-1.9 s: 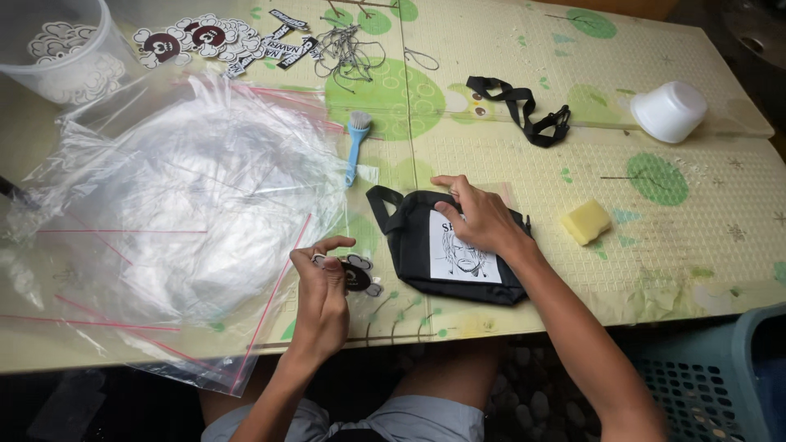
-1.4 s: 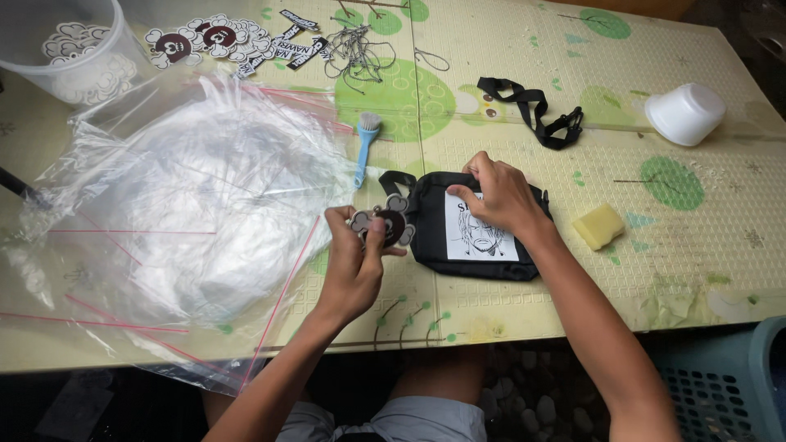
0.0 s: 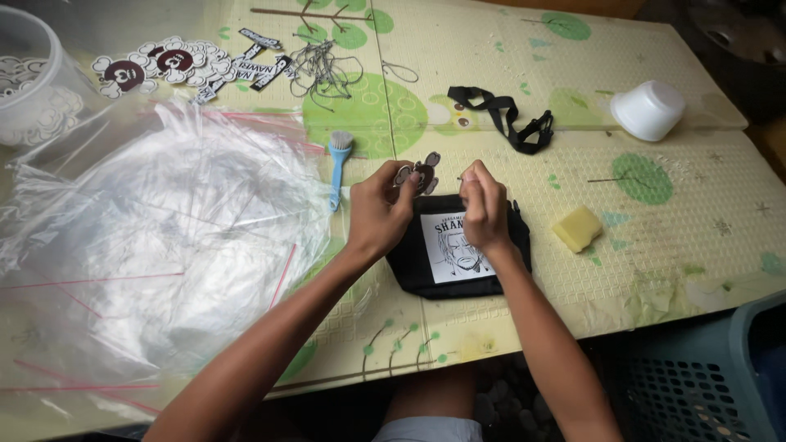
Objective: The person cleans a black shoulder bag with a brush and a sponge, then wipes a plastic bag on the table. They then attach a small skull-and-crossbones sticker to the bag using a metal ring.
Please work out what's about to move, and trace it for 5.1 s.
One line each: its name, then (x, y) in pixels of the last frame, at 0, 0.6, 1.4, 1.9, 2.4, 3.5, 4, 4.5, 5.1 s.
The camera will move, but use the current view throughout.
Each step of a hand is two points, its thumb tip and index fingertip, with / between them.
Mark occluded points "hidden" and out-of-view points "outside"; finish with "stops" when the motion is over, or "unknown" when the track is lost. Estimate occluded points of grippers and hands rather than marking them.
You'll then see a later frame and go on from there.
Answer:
skull-and-crossbones sticker tag: (418, 177) (428, 150) (432, 159) (434, 160) (431, 163) (420, 160) (415, 161) (408, 169) (402, 168)
left hand: (413, 174)/(416, 165) (416, 162)/(421, 142) (424, 181)/(418, 141) (429, 178)/(424, 167) (426, 181)/(425, 173) (409, 182)/(429, 156) (407, 183)/(428, 157) (426, 183)/(427, 177) (421, 183)/(417, 183)
right hand: (468, 177)/(463, 195) (431, 163)/(428, 160) (435, 164)/(433, 163) (437, 165)/(434, 168) (432, 166)/(434, 161) (438, 169)/(437, 171) (439, 170)/(439, 170) (432, 175)/(431, 176) (444, 171)/(435, 158)

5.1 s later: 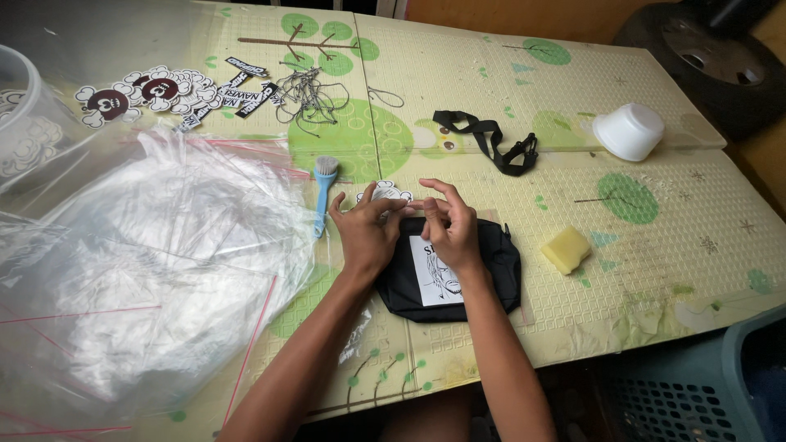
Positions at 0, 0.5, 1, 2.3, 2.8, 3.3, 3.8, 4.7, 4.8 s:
black shoulder bag: (443, 269) (443, 269) (430, 268) (424, 247) (414, 251) (411, 247) (410, 248) (397, 244) (394, 244)
skull-and-crossbones sticker tag: (387, 195) (384, 195) (461, 174) (500, 336) (535, 355) (510, 332) (493, 323) (488, 318) (488, 317)
left hand: (407, 209)/(403, 210) (403, 205)/(404, 205) (441, 230)/(439, 196) (436, 290)/(443, 290) (466, 326)/(464, 308) (481, 277)/(485, 273) (474, 263)/(485, 256) (468, 268)/(468, 272) (464, 267)/(468, 273)
right hand: (428, 199)/(420, 186) (408, 205)/(407, 195) (500, 175)/(494, 178) (507, 321)/(516, 321) (569, 317)/(573, 316) (530, 310)/(529, 313) (479, 279)/(478, 276) (491, 278)/(483, 271) (492, 278)/(483, 272)

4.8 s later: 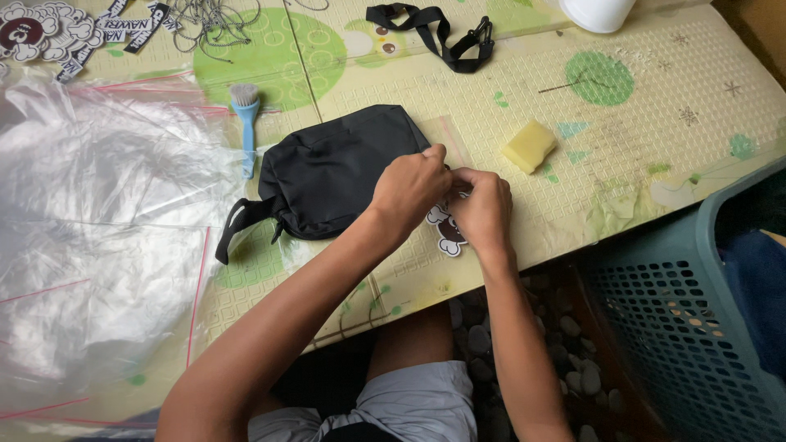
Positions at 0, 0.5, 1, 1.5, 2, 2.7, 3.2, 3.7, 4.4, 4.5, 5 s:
skull-and-crossbones sticker tag: (451, 227) (452, 228) (452, 228) (445, 228) (435, 228) (436, 224) (436, 222) (437, 224) stops
left hand: (422, 180)/(427, 185) (412, 175)/(417, 170) (414, 182)/(419, 172) (413, 185)/(416, 171) (405, 184)/(416, 165) (409, 200)/(413, 165) (422, 184)/(423, 177) (418, 182)/(422, 173) (416, 173)/(419, 169) (415, 173)/(419, 168) (413, 171)/(419, 161)
right hand: (450, 185)/(440, 181) (448, 188)/(436, 182) (444, 192)/(434, 185) (424, 188)/(426, 184) (418, 188)/(420, 181) (426, 182)/(427, 177) (433, 181)/(433, 175) (430, 179)/(436, 176) (425, 186)/(427, 182) (427, 185)/(428, 179) (424, 182)/(432, 169)

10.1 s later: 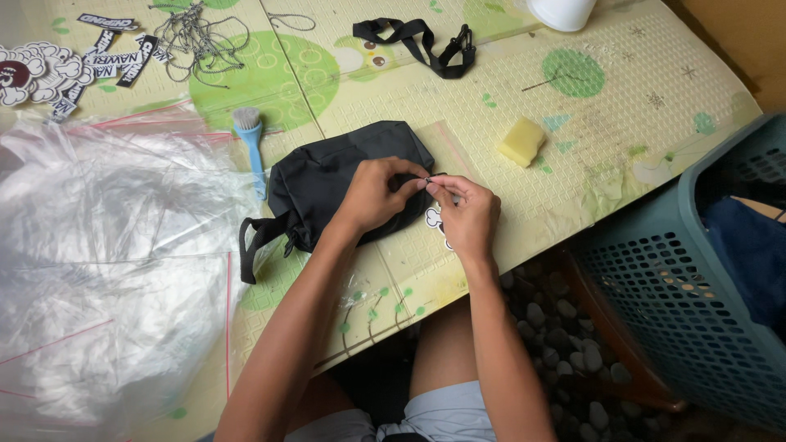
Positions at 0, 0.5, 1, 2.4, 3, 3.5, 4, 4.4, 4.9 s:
skull-and-crossbones sticker tag: (445, 223) (444, 223) (442, 218) (441, 221) (445, 226) (443, 228) (444, 227) (441, 217) (449, 207)
right hand: (430, 185)/(431, 182) (436, 192)/(432, 182) (435, 189)/(440, 174) (434, 193)/(434, 182) (436, 194)/(436, 182) (431, 194)/(441, 174) (432, 194)/(445, 176) (434, 191)/(447, 179) (433, 190)/(446, 184)

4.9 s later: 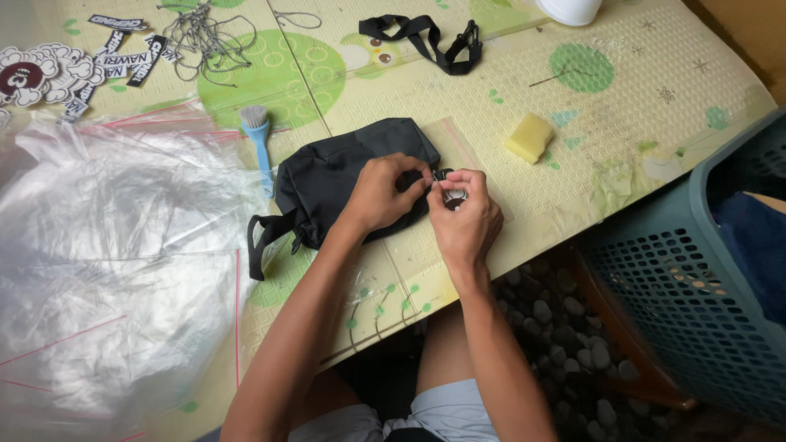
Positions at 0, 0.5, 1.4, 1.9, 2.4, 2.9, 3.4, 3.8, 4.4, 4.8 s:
skull-and-crossbones sticker tag: (454, 203) (447, 210) (446, 210) (446, 209) (446, 210) (456, 217) (461, 215) (441, 155) (421, 136) (444, 144)
left hand: (425, 182)/(429, 172) (425, 179)/(430, 172) (427, 177)/(432, 175) (425, 170)/(426, 174) (426, 171)/(427, 173) (431, 193)/(429, 191) (441, 198)/(446, 203) (429, 160)/(426, 164) (430, 160)/(416, 158) (427, 167)/(431, 162)
right hand: (439, 186)/(452, 180) (435, 185)/(437, 176) (432, 185)/(432, 185) (431, 185)/(437, 177) (432, 183)/(433, 179) (447, 180)/(442, 175) (442, 175)/(435, 173) (436, 176)/(441, 168) (426, 180)/(430, 175) (440, 177)/(441, 169)

